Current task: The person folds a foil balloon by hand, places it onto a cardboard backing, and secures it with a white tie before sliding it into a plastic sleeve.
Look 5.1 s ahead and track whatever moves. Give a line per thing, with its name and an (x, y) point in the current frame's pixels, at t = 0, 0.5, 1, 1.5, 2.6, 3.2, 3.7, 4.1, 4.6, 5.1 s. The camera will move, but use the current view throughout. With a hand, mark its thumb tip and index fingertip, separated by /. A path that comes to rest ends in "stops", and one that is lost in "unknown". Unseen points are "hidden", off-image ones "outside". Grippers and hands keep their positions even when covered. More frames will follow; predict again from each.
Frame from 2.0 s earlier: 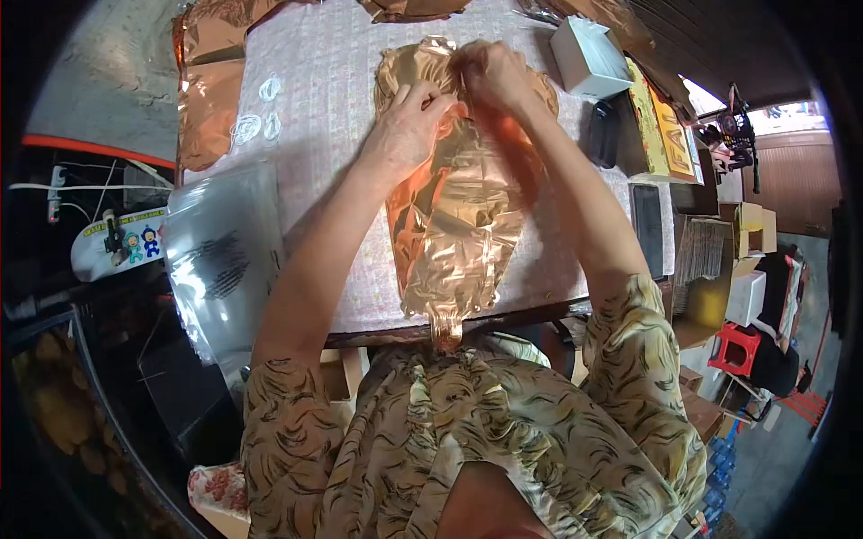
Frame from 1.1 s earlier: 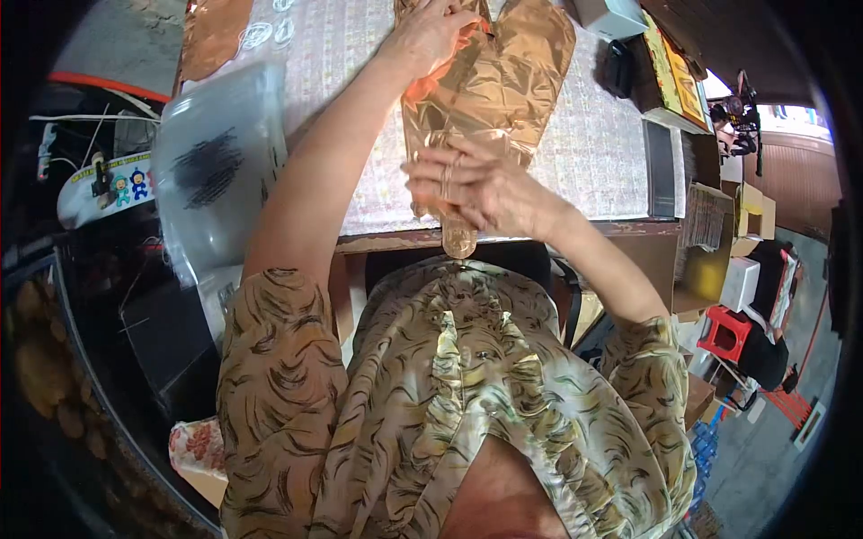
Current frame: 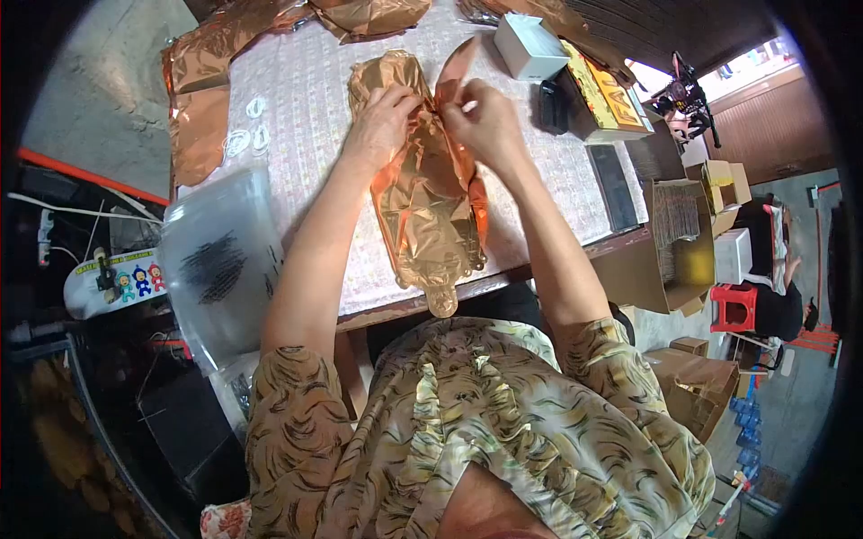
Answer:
copper foil balloon: (423, 179) (420, 181) (414, 181) (412, 180) (409, 168) (416, 188) (416, 185) (415, 183) (414, 180) (412, 174)
left hand: (405, 115)/(419, 98) (404, 121)/(416, 101) (410, 107)/(410, 91) (346, 56)/(353, 47) (405, 60)/(407, 56) unknown
right hand: (445, 108)/(456, 99) (465, 136)/(454, 111) (413, 149)/(426, 111) (410, 149)/(425, 113) unknown

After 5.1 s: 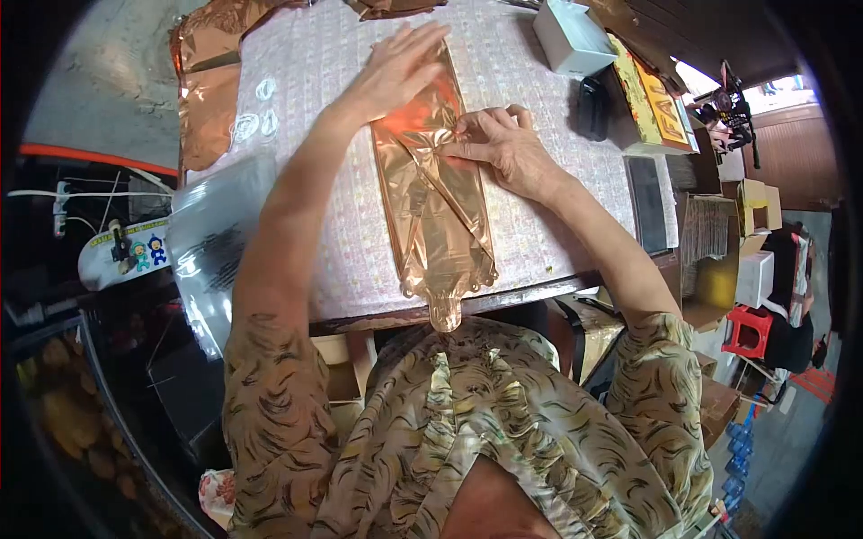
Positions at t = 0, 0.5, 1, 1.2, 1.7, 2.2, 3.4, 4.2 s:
copper foil balloon: (429, 172) (429, 169) (416, 101) (402, 78) (408, 81) (405, 97) (407, 96) (413, 98)
left hand: (441, 70)/(449, 32) (391, 187)/(442, 160) (400, 138)/(410, 134) (399, 116)/(406, 105) (402, 111)/(401, 104) (381, 155)/(369, 160) (386, 154)/(370, 158) (420, 129)/(407, 82)
right hand: (477, 159)/(443, 152) (482, 159)/(443, 150) (476, 147)/(456, 125) (467, 136)/(464, 118) (460, 142)/(468, 133) (457, 132)/(467, 136) (456, 117)/(467, 116) (460, 120)/(469, 116)

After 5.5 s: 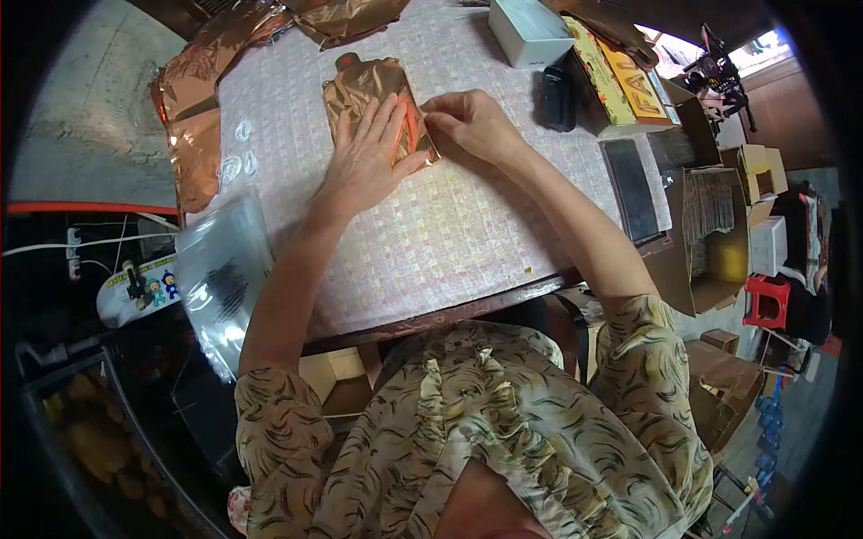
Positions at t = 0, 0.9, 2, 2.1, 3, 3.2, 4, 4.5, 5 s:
copper foil balloon: (378, 116) (371, 120) (394, 174) (395, 175) (390, 183) (387, 148) (386, 131) (388, 136) (390, 137)
right hand: (433, 118)/(428, 109) (394, 104)/(416, 95) (467, 136)/(446, 111) (463, 133)/(441, 106) (421, 114)/(401, 101) (407, 82)/(400, 81) (398, 76)/(398, 75) (399, 82)/(402, 82) (401, 84)/(400, 81)

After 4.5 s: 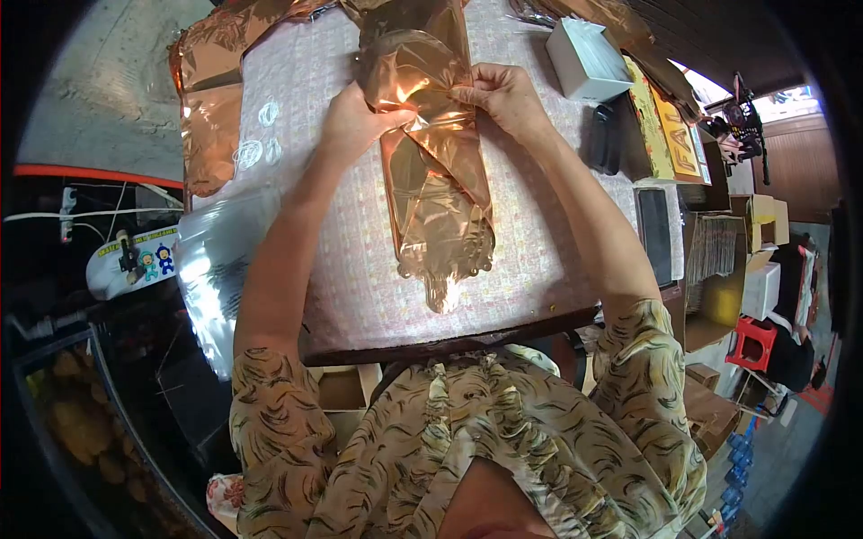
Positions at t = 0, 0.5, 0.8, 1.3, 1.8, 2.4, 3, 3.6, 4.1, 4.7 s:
copper foil balloon: (431, 148) (433, 149) (433, 170) (434, 200) (437, 203) (439, 205) (441, 208) (443, 204) (440, 174) (441, 170)
left hand: (411, 115)/(402, 97) (401, 121)/(387, 111) (403, 127)/(394, 109) (394, 134)/(405, 120) (385, 134)/(403, 114) (409, 126)/(421, 99) (451, 176)/(452, 119) (413, 126)/(399, 124) (389, 104)/(395, 97) (401, 149)/(440, 130)
right hand: (452, 93)/(455, 92) (455, 95)/(454, 92) (463, 113)/(461, 110) (476, 151)/(468, 138) (487, 160)/(477, 145) (490, 165)/(475, 146) (470, 121)/(479, 116) (474, 119)/(472, 117) (472, 88)/(470, 92) (480, 89)/(479, 91)

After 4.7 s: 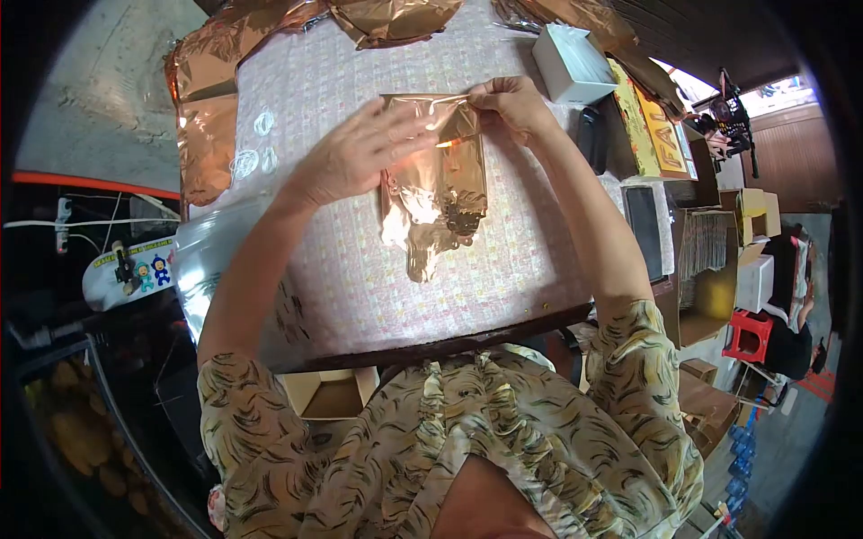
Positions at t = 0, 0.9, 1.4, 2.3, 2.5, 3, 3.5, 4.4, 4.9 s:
copper foil balloon: (433, 175) (408, 104) (403, 104) (406, 117) (406, 118) (410, 114) (402, 113) (391, 118) (396, 118)
left hand: (394, 156)/(431, 136) (376, 108)/(384, 115) (372, 109)/(379, 111) (393, 162)/(359, 116) (417, 173)/(384, 121) (423, 174)/(396, 122) (468, 195)/(477, 150) (383, 136)/(372, 96) (385, 129)/(366, 90)
right hand: (469, 96)/(468, 98) (445, 133)/(451, 140) (446, 111)/(446, 125) (465, 102)/(467, 106) (442, 94)/(452, 105) (434, 94)/(441, 102) (432, 81)/(440, 92) (395, 122)/(408, 81) (399, 126)/(412, 86)

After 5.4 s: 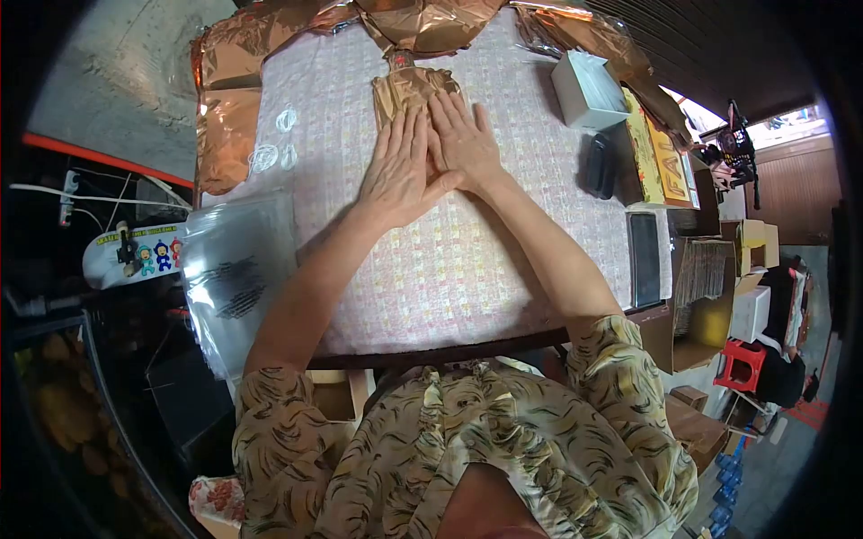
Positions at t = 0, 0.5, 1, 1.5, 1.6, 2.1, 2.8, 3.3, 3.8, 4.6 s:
yellow printed cardboard backing: (663, 152) (663, 152) (663, 152) (663, 152) (663, 152) (663, 152) (663, 152) (663, 161) (731, 244) (536, 242)
left hand: (460, 176)/(419, 111) (463, 179)/(417, 112) (381, 115)/(362, 97) (406, 129)/(400, 95) (413, 138)/(408, 100) (415, 146)/(398, 101) (554, 181)/(557, 140) (648, 204)/(649, 191) (744, 239)/(755, 230) (434, 284)/(433, 264)
right hand: (426, 134)/(435, 97) (469, 58)/(468, 55) (455, 100)/(465, 106) (432, 113)/(440, 76) (427, 125)/(437, 90) (429, 128)/(449, 92) (534, 133)/(545, 83) (718, 234)/(719, 213) (733, 267)/(731, 237) (570, 250)/(576, 256)

